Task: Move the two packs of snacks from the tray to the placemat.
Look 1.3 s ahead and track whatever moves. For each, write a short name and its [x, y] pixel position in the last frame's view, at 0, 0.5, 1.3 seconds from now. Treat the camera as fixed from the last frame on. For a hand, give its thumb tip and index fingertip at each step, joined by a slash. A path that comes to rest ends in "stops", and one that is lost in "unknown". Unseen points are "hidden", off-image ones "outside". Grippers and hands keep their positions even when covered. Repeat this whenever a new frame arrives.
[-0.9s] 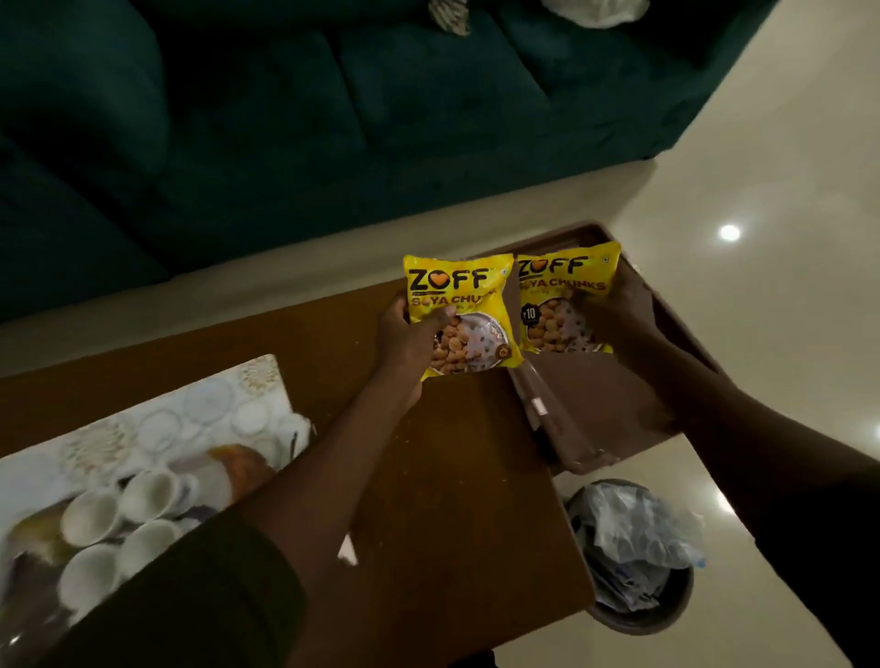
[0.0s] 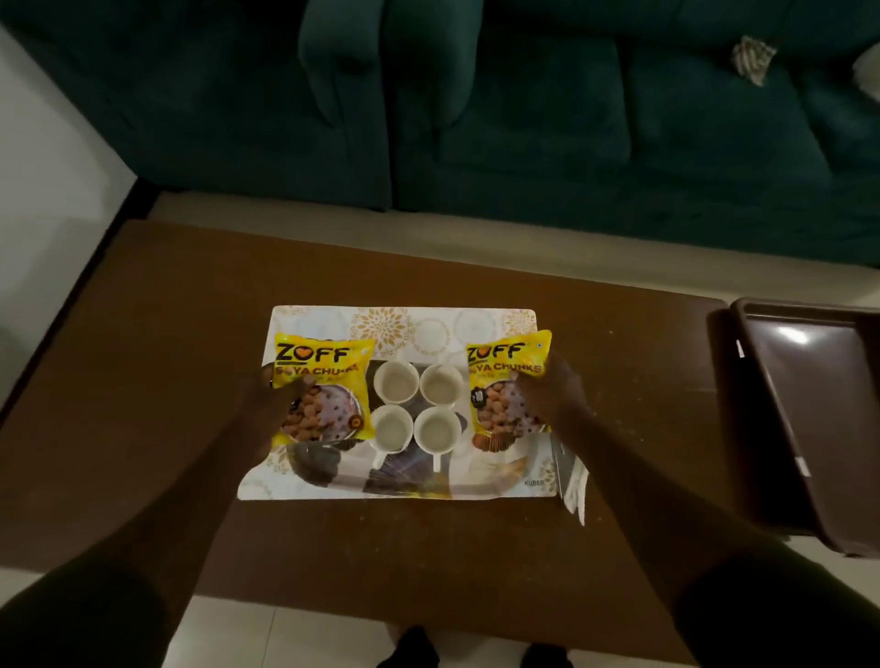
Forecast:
yellow Zoff soya chunks pack: [323, 390] [322, 410] [327, 416]
yellow Zoff soya chunks pack: [509, 384] [495, 418] [491, 425]
left hand: [314, 377]/[305, 369] [312, 395]/[307, 389] [321, 397]/[298, 359]
right hand: [515, 370]/[523, 352] [503, 408]/[515, 385] [513, 415]/[526, 376]

